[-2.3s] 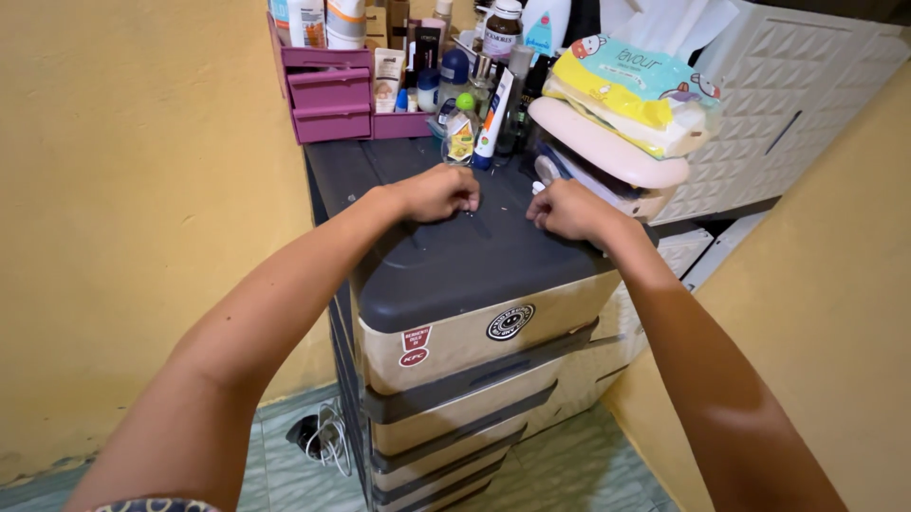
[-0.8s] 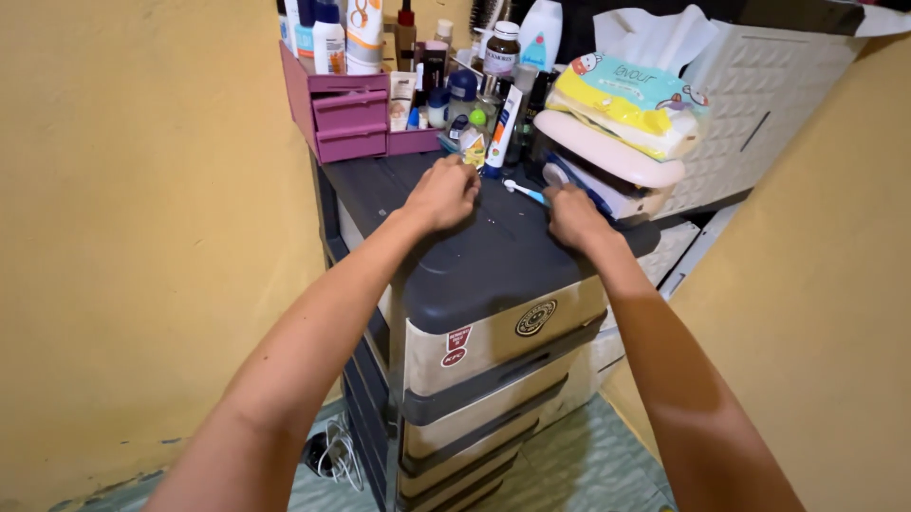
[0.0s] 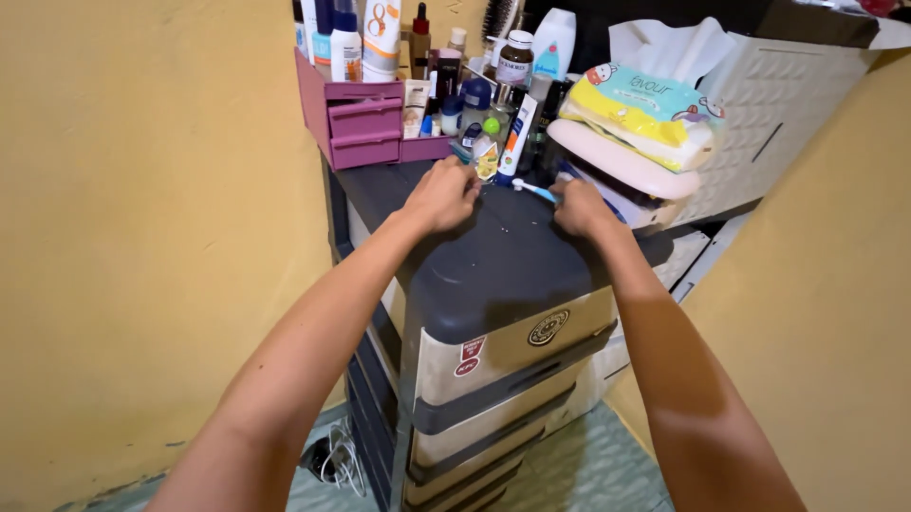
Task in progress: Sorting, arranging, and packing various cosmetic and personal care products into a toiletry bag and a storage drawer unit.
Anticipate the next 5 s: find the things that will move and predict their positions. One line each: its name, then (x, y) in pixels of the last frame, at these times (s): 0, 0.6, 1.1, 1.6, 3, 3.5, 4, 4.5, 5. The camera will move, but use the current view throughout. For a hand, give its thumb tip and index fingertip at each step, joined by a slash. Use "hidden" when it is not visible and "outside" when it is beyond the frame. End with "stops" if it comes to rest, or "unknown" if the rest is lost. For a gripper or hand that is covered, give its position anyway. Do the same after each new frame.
blue and white toothbrush: (547, 195) (547, 185) (604, 197) (625, 228) (507, 181) (469, 167) (448, 169) (460, 190) (487, 214)
left hand: (472, 193)/(473, 189) (479, 189)/(479, 185) (490, 184)/(490, 183) (508, 207)/(506, 204) (408, 168)/(407, 168) (385, 168)/(387, 168) (376, 164)/(374, 165) (387, 168)/(389, 169) (401, 189)/(403, 187)
right hand: (563, 207)/(553, 190) (565, 196)/(551, 181) (628, 206)/(619, 195) (641, 227)/(654, 218) (521, 191)/(512, 178) (473, 184)/(479, 177) (455, 176)/(449, 164) (474, 195)/(459, 189) (511, 222)/(487, 210)

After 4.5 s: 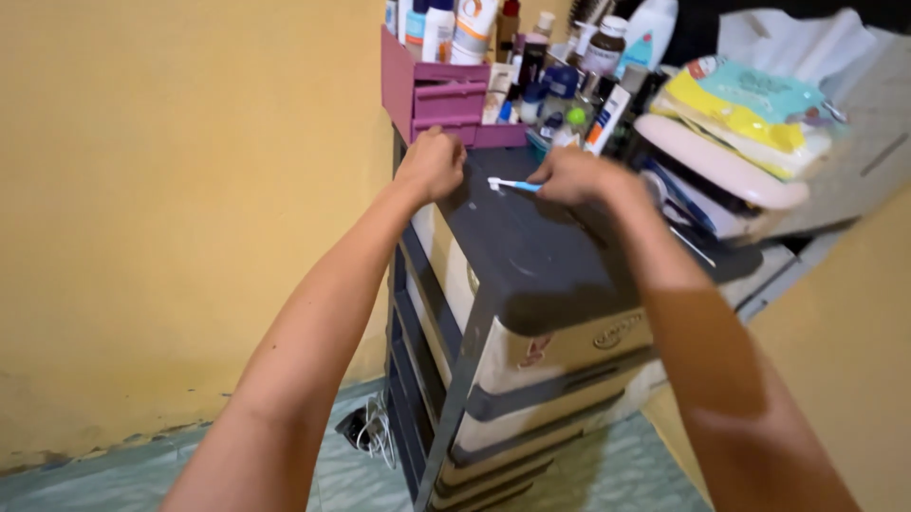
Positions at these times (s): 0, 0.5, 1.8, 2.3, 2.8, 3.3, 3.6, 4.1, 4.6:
blue and white toothbrush: (530, 188) (558, 216) (744, 307) (764, 288) (706, 241) (674, 221) (681, 226) (637, 199) (691, 192)
left hand: (457, 157)/(458, 158) (471, 181)/(474, 179) (558, 268)/(558, 260) (593, 232)/(593, 223) (606, 191)/(606, 183) (605, 174)/(604, 168) (604, 169)/(604, 163) (602, 160)/(599, 158) (622, 159)/(620, 156)
right hand: (545, 194)/(529, 186) (584, 228)/(559, 212) (757, 319)/(749, 304) (778, 306)/(778, 297) (713, 257)/(722, 247) (682, 242)/(676, 228) (701, 238)/(680, 218) (648, 214)/(636, 195) (705, 198)/(694, 190)

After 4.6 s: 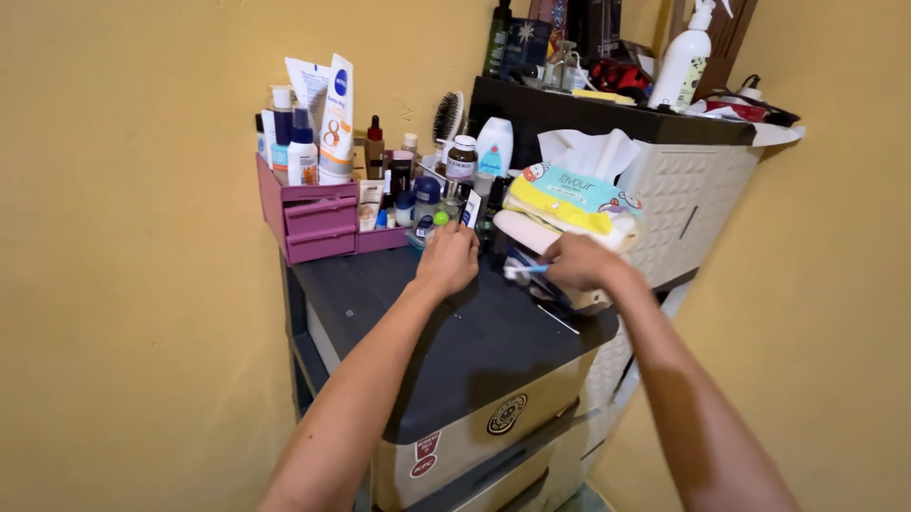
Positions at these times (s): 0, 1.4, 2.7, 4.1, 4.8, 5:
blue and white toothbrush: (538, 269) (606, 295) (611, 327) (590, 313) (634, 317) (672, 290)
white cotton swab: (558, 319) (558, 319) (522, 294) hidden hidden (630, 387)
left hand: (475, 249)/(474, 246) (552, 312)/(553, 311) (507, 299)/(510, 290) (592, 323)/(585, 324) (637, 325)/(627, 333) (635, 378)/(624, 379)
right hand: (548, 273)/(541, 267) (635, 309)/(606, 292) (629, 334)/(615, 317) (590, 332)/(588, 334) (634, 338)/(633, 339) (667, 312)/(668, 314)

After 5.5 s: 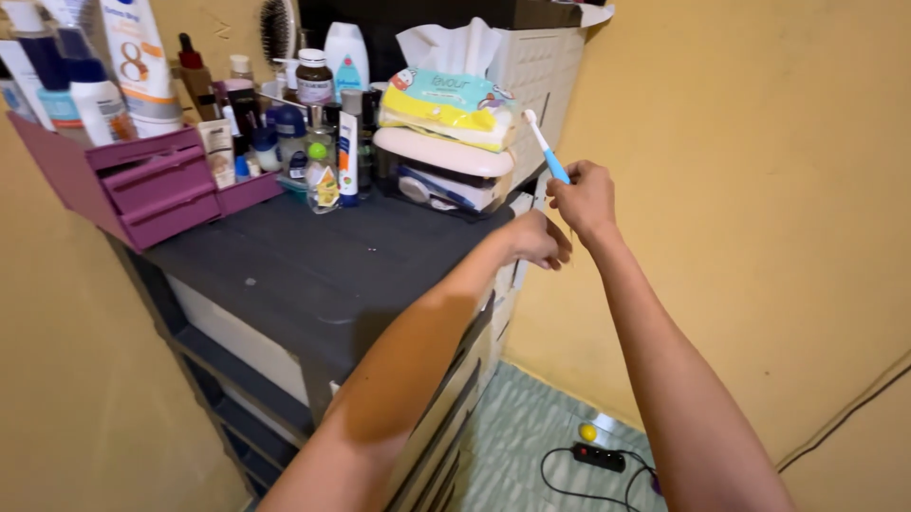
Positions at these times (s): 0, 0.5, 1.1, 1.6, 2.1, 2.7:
blue and white toothbrush: (555, 165) (611, 182) (537, 160) (415, 211) (409, 216) hidden
white cotton swab: (583, 293) (626, 305) hidden hidden hidden hidden
left hand: (556, 252)/(563, 248) (629, 279)/(627, 269) (488, 182)/(477, 178) (356, 204)/(346, 190) (349, 208)/(342, 193) (242, 196)/(244, 190)
right hand: (554, 183)/(559, 182) (616, 199)/(623, 195) (541, 176)/(545, 169) (429, 223)/(425, 205) (420, 204)/(425, 192) (303, 156)/(341, 177)

